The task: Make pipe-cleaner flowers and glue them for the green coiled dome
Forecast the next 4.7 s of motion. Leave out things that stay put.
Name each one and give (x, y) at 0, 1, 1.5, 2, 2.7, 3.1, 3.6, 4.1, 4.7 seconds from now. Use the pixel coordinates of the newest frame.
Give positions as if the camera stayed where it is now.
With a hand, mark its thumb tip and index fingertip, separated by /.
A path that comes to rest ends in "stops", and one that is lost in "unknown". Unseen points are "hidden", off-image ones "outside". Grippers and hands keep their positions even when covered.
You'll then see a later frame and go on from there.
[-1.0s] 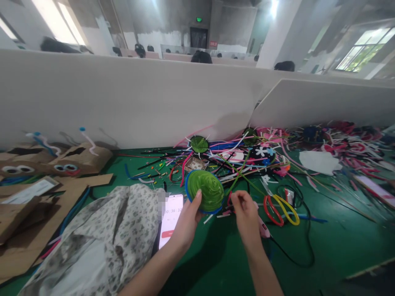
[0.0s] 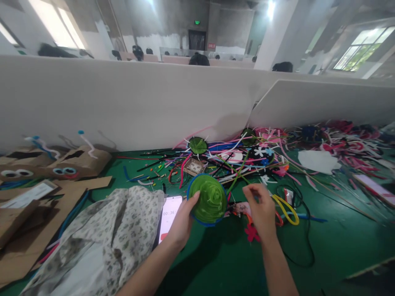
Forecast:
green coiled pipe-cleaner dome with blue rim: (208, 200) (212, 208) (211, 207) (211, 209) (209, 202) (206, 199) (207, 197) (207, 197) (209, 201)
left hand: (199, 193)/(204, 190) (200, 195)/(207, 193) (208, 196)/(214, 200) (214, 202)/(216, 218) (200, 191)/(207, 191) (203, 194)/(210, 194) (201, 193)/(207, 191) (199, 189)/(208, 190) (196, 193)/(202, 189)
right hand: (246, 188)/(246, 191) (235, 194)/(235, 198) (229, 201)/(229, 202) (219, 203)/(221, 210) (236, 197)/(233, 196) (215, 207)/(215, 207) (238, 194)/(239, 198) (224, 207)/(223, 204) (245, 194)/(243, 195)

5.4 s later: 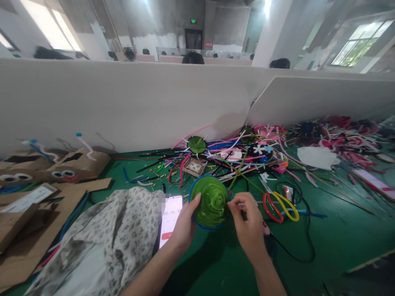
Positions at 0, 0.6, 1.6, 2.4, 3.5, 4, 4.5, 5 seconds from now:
green coiled pipe-cleaner dome with blue rim: (210, 203) (211, 208) (212, 211) (206, 217) (211, 210) (201, 201) (203, 203) (212, 211)
left hand: (201, 194)/(206, 192) (198, 195)/(205, 191) (201, 198)/(208, 196) (195, 192)/(201, 194) (211, 198)/(216, 199) (189, 186)/(195, 183) (191, 188)/(198, 183) (201, 193)/(210, 190)
right hand: (232, 201)/(232, 207) (234, 199)/(234, 201) (240, 211)/(240, 203) (237, 213)/(251, 215) (244, 202)/(254, 203) (277, 201)/(281, 201) (320, 221)/(322, 223) (234, 206)/(235, 211)

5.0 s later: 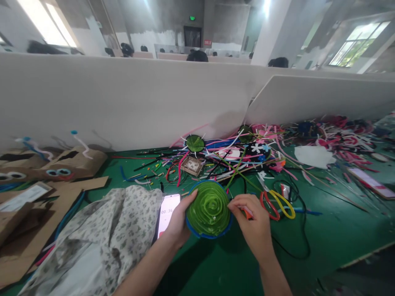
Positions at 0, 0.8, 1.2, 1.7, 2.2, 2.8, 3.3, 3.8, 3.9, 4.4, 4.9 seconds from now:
green coiled pipe-cleaner dome with blue rim: (209, 210) (202, 201) (208, 207) (201, 196) (203, 200) (199, 192) (204, 196) (208, 201) (208, 202) (211, 206) (212, 204)
left hand: (199, 191)/(207, 189) (187, 186)/(194, 183) (194, 189)/(202, 186) (190, 186)/(197, 183) (196, 190)/(200, 185) (191, 187)/(193, 184) (191, 189)/(196, 182) (191, 191)/(199, 185) (193, 191)/(201, 186) (202, 195)/(208, 195) (217, 216)/(216, 214)
right hand: (231, 205)/(232, 209) (310, 205)/(329, 191) (229, 200)/(231, 218) (230, 210)/(231, 207) (216, 211)/(218, 217) (218, 212)/(216, 215) unknown

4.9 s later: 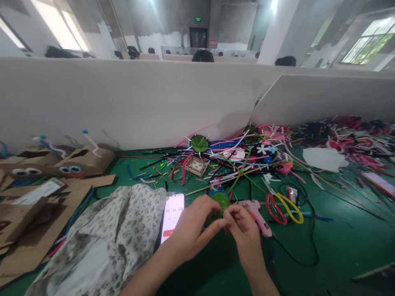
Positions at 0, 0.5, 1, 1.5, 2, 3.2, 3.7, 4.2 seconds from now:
green coiled pipe-cleaner dome with blue rim: (217, 203) (217, 203) (217, 203) (217, 203) (216, 213) (218, 211) (216, 216) (217, 219)
left hand: (221, 218)/(220, 215) (206, 201)/(207, 207) (225, 229)/(222, 241) (213, 212)/(213, 215) (205, 202)/(206, 190) (214, 208)/(214, 198) (205, 194)/(212, 202) (205, 193)/(197, 211)
right hand: (225, 213)/(225, 217) (244, 216)/(243, 231) (225, 221)/(227, 245) (223, 224)/(220, 232) (225, 214)/(219, 199) (233, 217)/(232, 219) (229, 223)/(227, 223) (229, 224)/(231, 230)

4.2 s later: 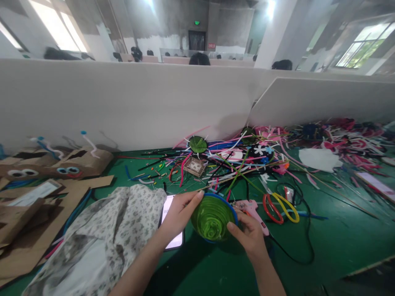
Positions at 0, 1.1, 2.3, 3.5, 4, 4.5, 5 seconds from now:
green coiled pipe-cleaner dome with blue rim: (214, 217) (215, 222) (214, 218) (220, 229) (238, 239) (224, 236) (220, 227)
left hand: (203, 192)/(195, 210) (192, 190)/(189, 192) (193, 195)/(198, 192) (201, 201)/(198, 206) (200, 199)/(195, 203) (214, 208)/(211, 212) (202, 206)/(205, 208)
right hand: (227, 223)/(228, 229) (233, 223)/(230, 228) (226, 223)/(225, 227) (233, 233)/(231, 230) (255, 245)/(252, 235) (238, 244)/(235, 239) (231, 228)/(229, 232)

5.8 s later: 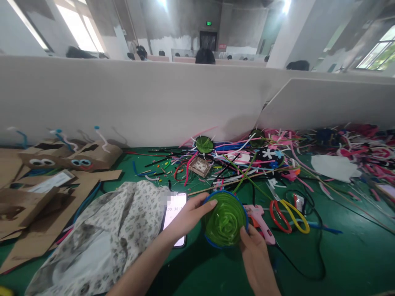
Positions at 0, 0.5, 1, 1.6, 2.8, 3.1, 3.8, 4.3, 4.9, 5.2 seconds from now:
green coiled pipe-cleaner dome with blue rim: (225, 220) (213, 226) (211, 229) (209, 213) (211, 194) (211, 191) (224, 217) (221, 209) (226, 218) (230, 217)
scissors with red and yellow handles: (284, 210) (284, 210) (284, 210) (284, 210) (284, 210) (284, 210) (280, 206) (280, 206) (255, 221) (258, 219)
left hand: (217, 201)/(218, 205) (218, 213)/(212, 220) (217, 214)/(213, 221) (213, 203)/(208, 209) (195, 185)/(201, 182) (197, 184)/(199, 183) (209, 219)/(220, 223) (208, 218)/(211, 219) (207, 218)/(224, 225) (222, 248)/(212, 180)
right hand: (239, 225)/(233, 219) (234, 213)/(229, 206) (230, 212)/(226, 218) (232, 226)/(234, 238) (236, 240)/(234, 234) (246, 239)/(243, 232) (278, 213)/(287, 206) (286, 209)/(287, 206) (241, 218)/(246, 211) (243, 214)/(249, 210)

